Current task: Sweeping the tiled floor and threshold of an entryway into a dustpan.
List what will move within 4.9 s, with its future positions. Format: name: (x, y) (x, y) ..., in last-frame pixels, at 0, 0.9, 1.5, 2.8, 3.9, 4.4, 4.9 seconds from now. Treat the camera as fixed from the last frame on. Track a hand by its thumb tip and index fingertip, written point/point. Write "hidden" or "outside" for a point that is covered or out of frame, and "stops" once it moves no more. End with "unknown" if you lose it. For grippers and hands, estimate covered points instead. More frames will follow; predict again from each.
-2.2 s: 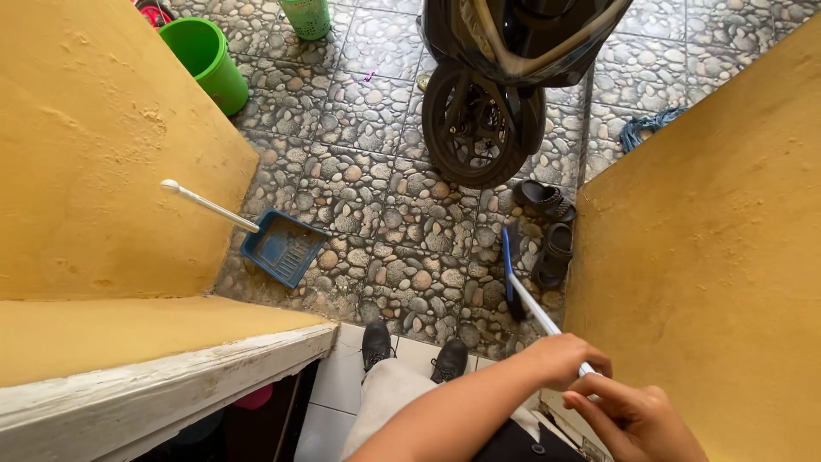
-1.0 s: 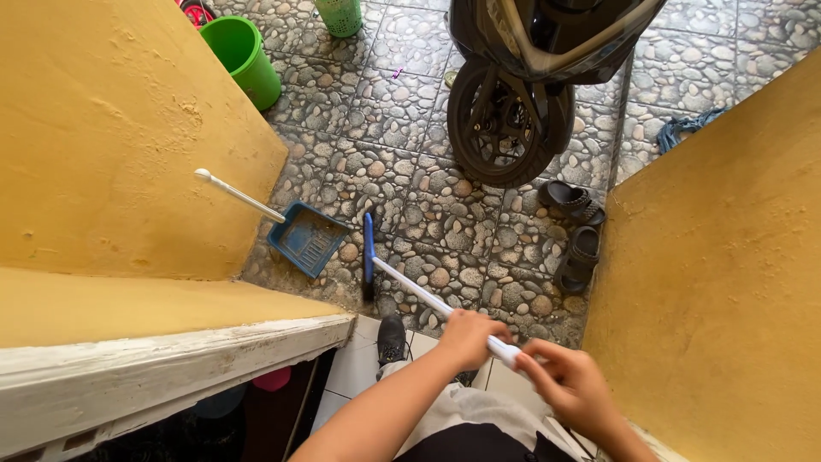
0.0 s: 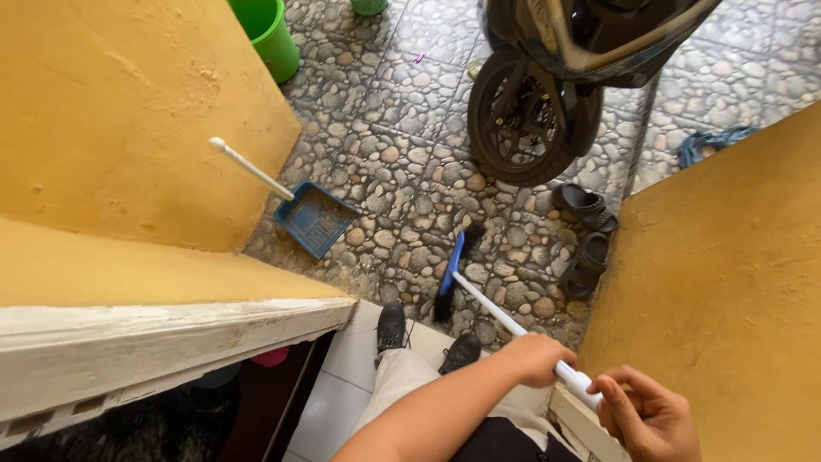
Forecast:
blue broom with white handle: (485, 303) (394, 281) (407, 271) (395, 251) (392, 242) (360, 229) (396, 222)
left hand: (553, 378)/(567, 372) (470, 353)/(482, 347) (467, 343)/(478, 335) (468, 340)/(483, 335) (438, 317)/(452, 315) (426, 313)/(443, 312) (456, 316)/(473, 314)
right hand: (598, 386)/(591, 391) (498, 371)/(494, 380) (478, 349)/(473, 358) (495, 353)/(496, 358) (457, 311)/(455, 314) (482, 327)/(477, 332) (493, 329)/(490, 334)

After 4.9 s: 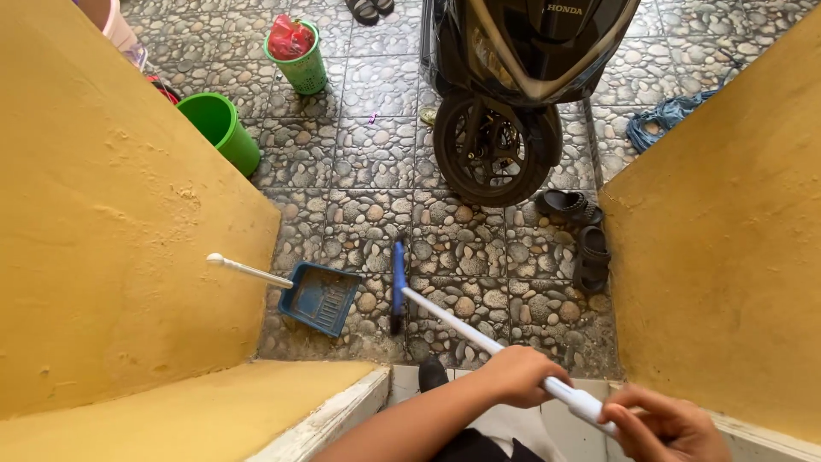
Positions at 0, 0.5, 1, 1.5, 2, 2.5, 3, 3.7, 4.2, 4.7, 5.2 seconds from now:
blue broom with white handle: (446, 318) (424, 291) (426, 343) (484, 358) (467, 342) (455, 342) (433, 329) (458, 346) (440, 335) (419, 328) (400, 340)
left hand: (545, 397)/(560, 389) (492, 351)/(503, 330) (508, 398)/(504, 384) (570, 423)/(564, 396) (565, 399)/(562, 384) (552, 390)/(546, 378) (521, 370)/(519, 361) (577, 411)/(576, 395) (532, 382)/(535, 367) (509, 377)/(502, 367) (497, 393)/(492, 377)
right hand: (606, 407)/(603, 412) (528, 354)/(527, 364) (516, 395)/(518, 407) (590, 421)/(588, 433) (603, 392)/(599, 405) (581, 389)/(576, 398) (545, 365)/(541, 375) (619, 413)/(613, 418) (567, 375)/(563, 382) (521, 376)/(520, 382) (498, 391)/(503, 396)

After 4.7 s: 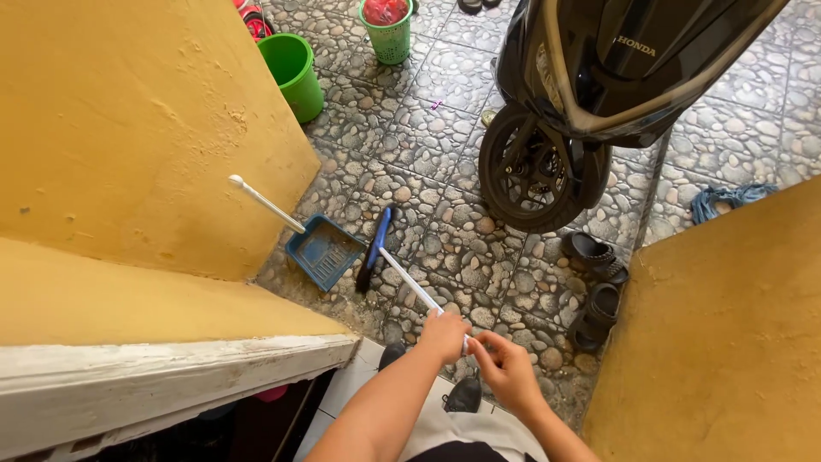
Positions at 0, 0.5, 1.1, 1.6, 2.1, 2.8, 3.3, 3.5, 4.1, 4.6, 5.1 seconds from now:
blue broom with white handle: (405, 277) (386, 283) (370, 221) (341, 99) (350, 10) (305, 55) (270, 118) (248, 112) (219, 159) (226, 205) (194, 204)
left hand: (471, 353)/(468, 343) (454, 363)/(456, 348) (449, 265)/(448, 259) (429, 98)/(420, 113) (422, 14)/(416, 22) (351, 13)/(344, 17) (301, 91)/(296, 94) (286, 75)/(287, 77) (251, 137)/(230, 135) (187, 213)/(197, 218) (167, 226)/(175, 222)
right hand: (477, 350)/(475, 356) (453, 356)/(455, 363) (462, 241)/(462, 249) (415, 94)/(418, 94) outside outside (287, 42)/(292, 40) (287, 23)/(293, 20) (155, 80)/(168, 92) (192, 160)/(171, 168) (213, 176)/(187, 188)

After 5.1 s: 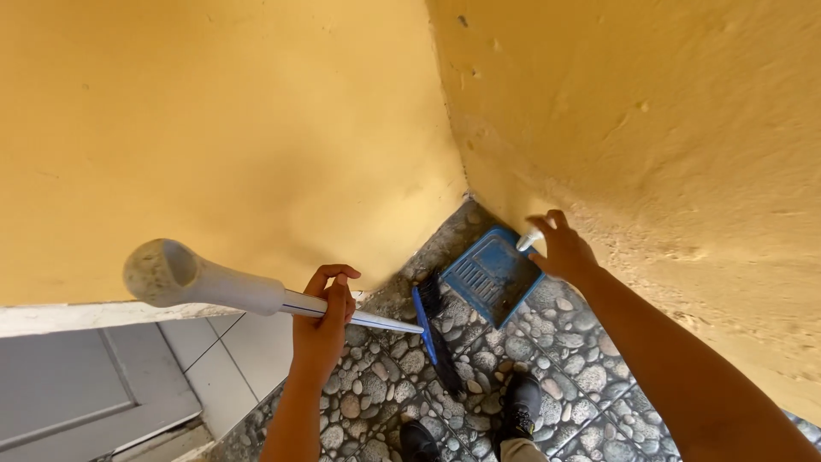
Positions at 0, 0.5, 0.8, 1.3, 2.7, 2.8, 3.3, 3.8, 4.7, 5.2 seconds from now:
blue broom with white handle: (366, 320) (356, 309) (368, 326) (529, 328) outside outside outside outside outside outside
blue dustpan with long white handle: (495, 275) (490, 286) (512, 329) (584, 401) outside outside outside outside outside outside
left hand: (343, 278)/(357, 280) (345, 281)/(365, 281) (358, 304)/(373, 305) (590, 316)/(588, 316) outside outside outside outside outside (684, 436)/(685, 429)
right hand: (532, 260)/(528, 220) (541, 296)/(548, 282) (561, 343)/(570, 344) outside outside outside outside outside outside outside

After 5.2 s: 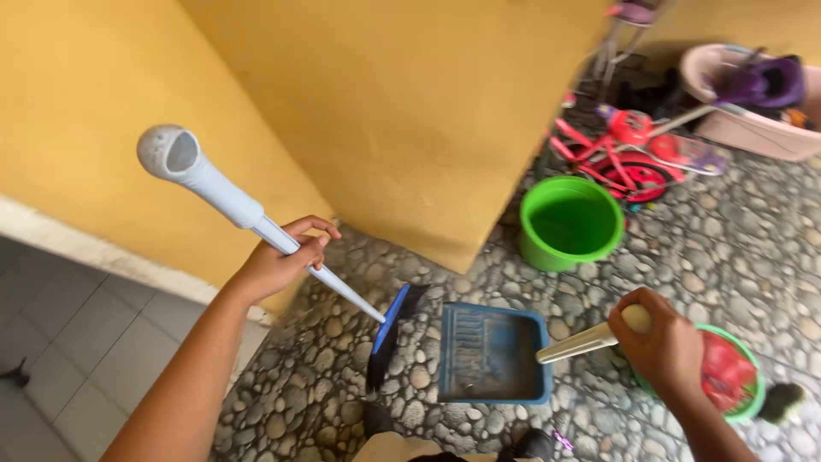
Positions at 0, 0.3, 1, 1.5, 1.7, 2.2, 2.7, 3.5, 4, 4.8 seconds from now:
blue broom with white handle: (323, 275) (222, 331) (147, 351) (167, 363) (145, 356) outside (3, 362) (11, 342) outside outside
blue dustpan with long white handle: (499, 354) (410, 352) (366, 311) (350, 322) stops
left hand: (326, 243)/(336, 242) (230, 294)/(239, 292) (146, 359)/(159, 357) (205, 360)/(196, 352) (215, 352)/(214, 349) (99, 383)/(94, 399) (82, 357)/(86, 361) (128, 359)/(137, 356) (63, 398)/(65, 393) (71, 409)/(75, 398)
right hand: (611, 312)/(622, 307) (464, 322)/(472, 313) (346, 325)/(355, 315) (236, 350)/(253, 317) (131, 421)/(146, 419) outside/(39, 382) (34, 418)/(45, 430) outside outside outside

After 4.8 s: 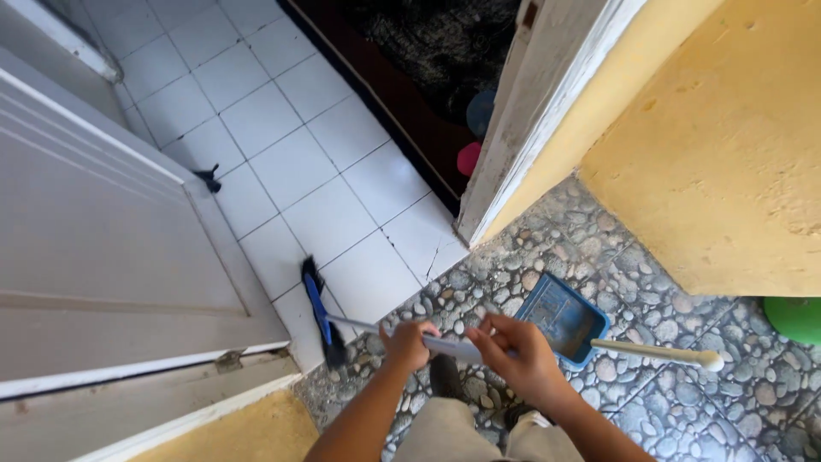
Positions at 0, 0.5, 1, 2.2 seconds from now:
blue broom with white handle: (367, 329) (479, 311) (535, 320) (577, 377)
left hand: (441, 344)/(444, 334) (541, 356)/(559, 340) (597, 370)/(601, 364) (622, 423)/(636, 416)
right hand: (478, 335)/(482, 349) (674, 390)/(674, 403) (708, 395)/(705, 415) (771, 460)/outside

